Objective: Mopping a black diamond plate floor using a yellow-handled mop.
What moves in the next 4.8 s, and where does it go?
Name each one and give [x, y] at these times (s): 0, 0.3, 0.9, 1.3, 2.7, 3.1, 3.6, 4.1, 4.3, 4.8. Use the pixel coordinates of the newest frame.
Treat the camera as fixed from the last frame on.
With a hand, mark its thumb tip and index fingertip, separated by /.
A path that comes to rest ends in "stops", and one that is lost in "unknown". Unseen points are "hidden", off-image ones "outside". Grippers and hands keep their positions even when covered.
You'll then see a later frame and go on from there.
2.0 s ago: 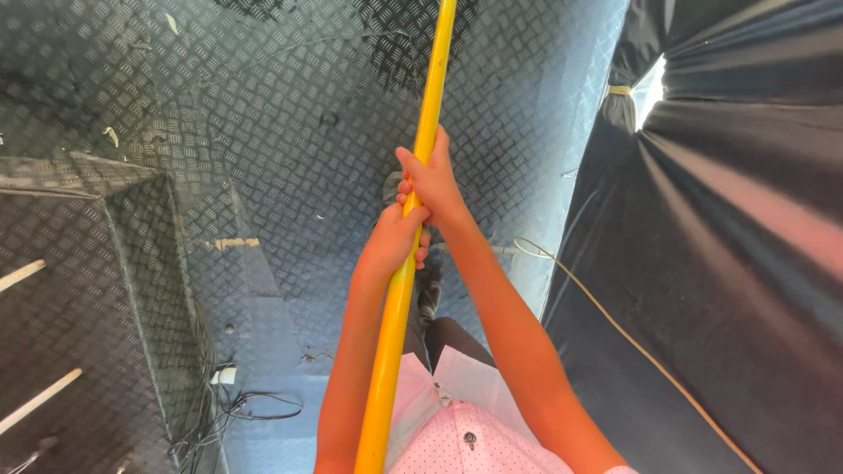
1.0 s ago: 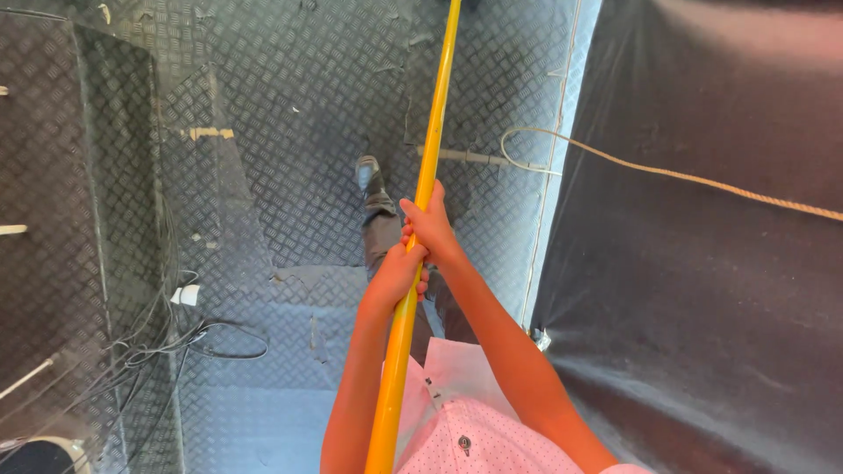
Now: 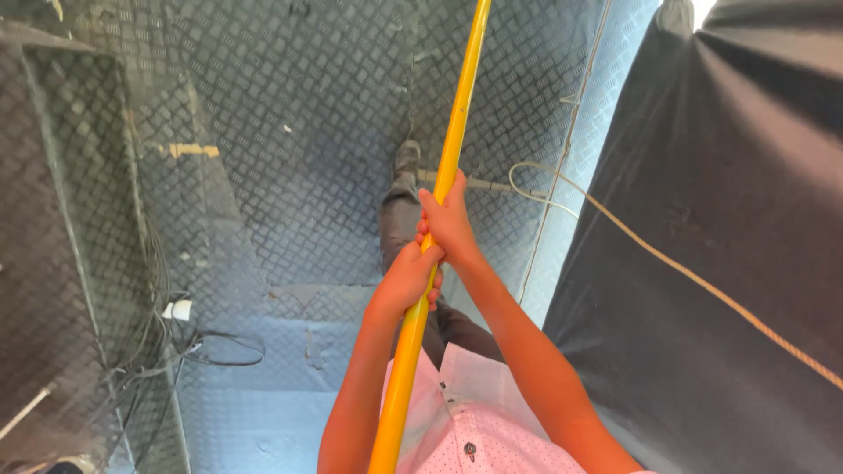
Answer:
yellow-handled mop: [449, 161] [455, 74] [466, 85] [458, 290] [454, 120] [454, 177] [457, 337] [485, 343] [498, 314] [589, 83]
left hand: [441, 250]/[441, 259] [441, 164]/[441, 167] [453, 195]/[451, 202] [457, 372]/[454, 370] [442, 199]/[442, 206] [435, 266]/[436, 271] [439, 421]/[433, 424] [462, 423]/[455, 425] [474, 403]/[468, 406] [561, 168]/[553, 178]
right hand: [421, 192]/[450, 168] [425, 109]/[453, 89] [431, 136]/[473, 108] [435, 323]/[463, 283] [427, 140]/[467, 120] [421, 208]/[466, 176] [424, 371]/[460, 334] [454, 372]/[483, 340] [461, 345]/[492, 314] [541, 122]/[578, 103]

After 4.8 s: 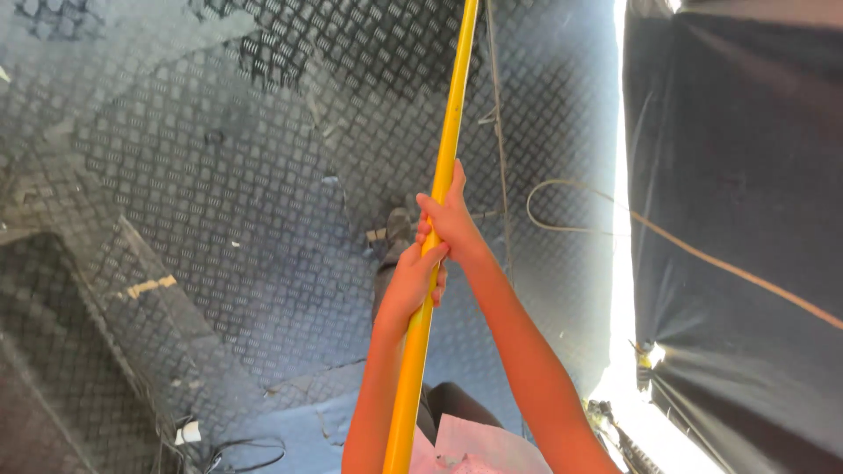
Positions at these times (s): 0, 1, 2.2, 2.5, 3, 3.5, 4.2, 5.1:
yellow-handled mop: [448, 151] [453, 213] [565, 203] [586, 95] [496, 178] [410, 263] [315, 302] [386, 262]
left hand: [444, 245]/[443, 254] [449, 312]/[446, 318] [555, 290]/[551, 299] [568, 177]/[563, 188] [467, 265]/[464, 272] [367, 352]/[362, 358] [241, 387]/[239, 398] [320, 329]/[306, 340]
right hand: [419, 199]/[454, 163] [427, 250]/[456, 216] [522, 238]/[548, 209] [532, 128]/[565, 110] [450, 205]/[489, 183] [365, 286]/[410, 262] [262, 316]/[325, 298] [332, 268]/[378, 263]

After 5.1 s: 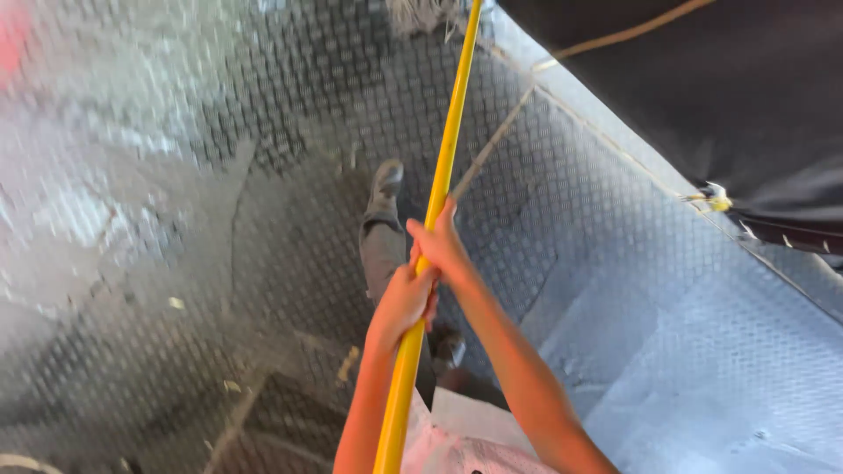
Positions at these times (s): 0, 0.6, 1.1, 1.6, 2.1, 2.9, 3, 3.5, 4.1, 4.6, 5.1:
yellow-handled mop: [441, 182] outside [351, 113] [333, 206] [413, 28] [400, 9] [389, 28] [340, 225] [352, 241] [391, 111] [363, 113]
left hand: [436, 267]/[435, 283] [363, 73]/[366, 93] [312, 197]/[313, 214] [293, 283]/[290, 301] [366, 93]/[362, 114] [350, 73]/[345, 91] [335, 97]/[335, 113] [292, 302]/[288, 316] [308, 315]/[299, 328] [341, 169]/[333, 183] [305, 186]/[301, 197]
right hand: [410, 223]/[442, 193] [356, 29]/[403, 17] [310, 145]/[368, 132] [294, 231]/[336, 215] [370, 57]/[419, 57] [358, 28]/[408, 38] [344, 48]/[398, 53] [296, 244]/[340, 231] [311, 259]/[353, 248] [352, 126]/[391, 129] [317, 127]/[375, 132]

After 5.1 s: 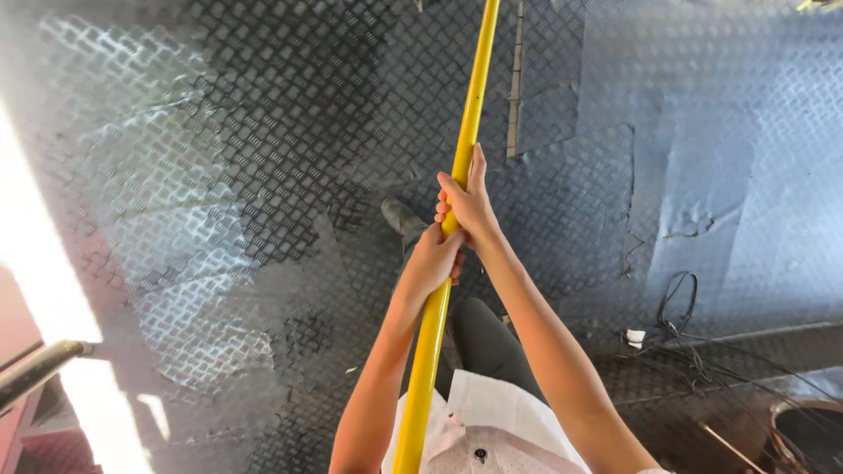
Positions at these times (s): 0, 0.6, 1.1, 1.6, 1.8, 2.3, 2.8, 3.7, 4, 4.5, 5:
yellow-handled mop: [466, 140] [459, 319] [444, 380] [434, 455] [432, 424] outside outside outside outside outside outside
left hand: [461, 229]/[459, 240] [443, 390]/[427, 355] outside outside outside outside outside outside outside outside outside
right hand: [439, 177]/[476, 146] [446, 411]/[422, 389] outside outside outside outside outside outside outside outside outside

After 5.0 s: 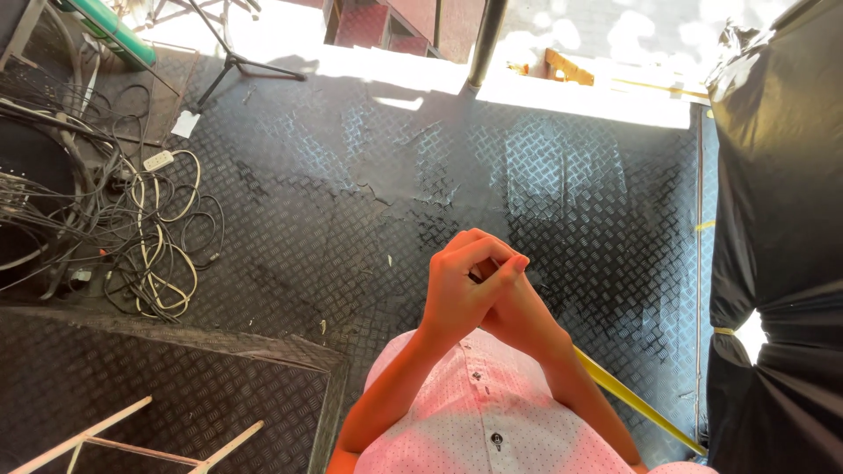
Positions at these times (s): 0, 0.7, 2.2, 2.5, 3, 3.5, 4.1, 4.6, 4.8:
yellow-handled mop: [614, 386] [604, 385] [599, 385] [598, 383] [616, 348] [689, 211] outside outside outside
left hand: [520, 262]/[516, 262] [508, 264]/[504, 264] [501, 263]/[496, 265] [501, 264]/[496, 267] [532, 245]/[526, 246] [622, 127]/[611, 130] [791, 34]/[788, 26] outside outside
right hand: [461, 300]/[471, 281] [453, 302]/[462, 285] [452, 300]/[458, 284] [452, 302]/[457, 283] [479, 285]/[483, 272] [548, 170]/[560, 157] [670, 83]/[692, 76] [702, 35]/[712, 46] [690, 33]/[696, 44]

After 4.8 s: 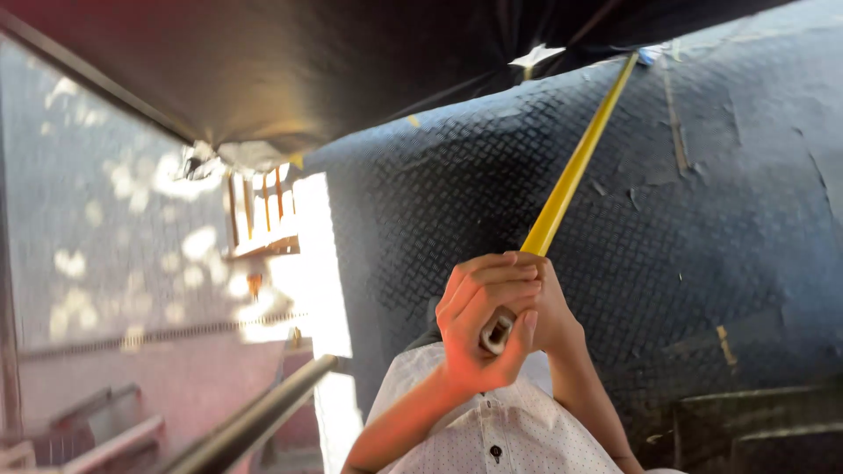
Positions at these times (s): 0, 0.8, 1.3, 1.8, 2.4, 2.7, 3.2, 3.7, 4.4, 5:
yellow-handled mop: [569, 182] [426, 162] [373, 162] [377, 155] [364, 135] [365, 135] [358, 131] [352, 128] [357, 128] [357, 135]
left hand: [529, 310]/[532, 282] [327, 288]/[333, 256] [265, 278]/[269, 249] [263, 276]/[267, 244] [252, 240]/[256, 217] [254, 233]/[256, 212] [252, 242]/[253, 224] [251, 249]/[252, 224] [256, 243]/[256, 228] [251, 242]/[251, 230]
right hand: [480, 311]/[499, 305] [319, 292]/[336, 274] [283, 281]/[307, 268] [286, 276]/[318, 268] [280, 256]/[304, 245] [293, 253]/[318, 245] [282, 251]/[308, 241] [264, 245]/[286, 240] [266, 242]/[288, 235] [267, 252]/[289, 242]

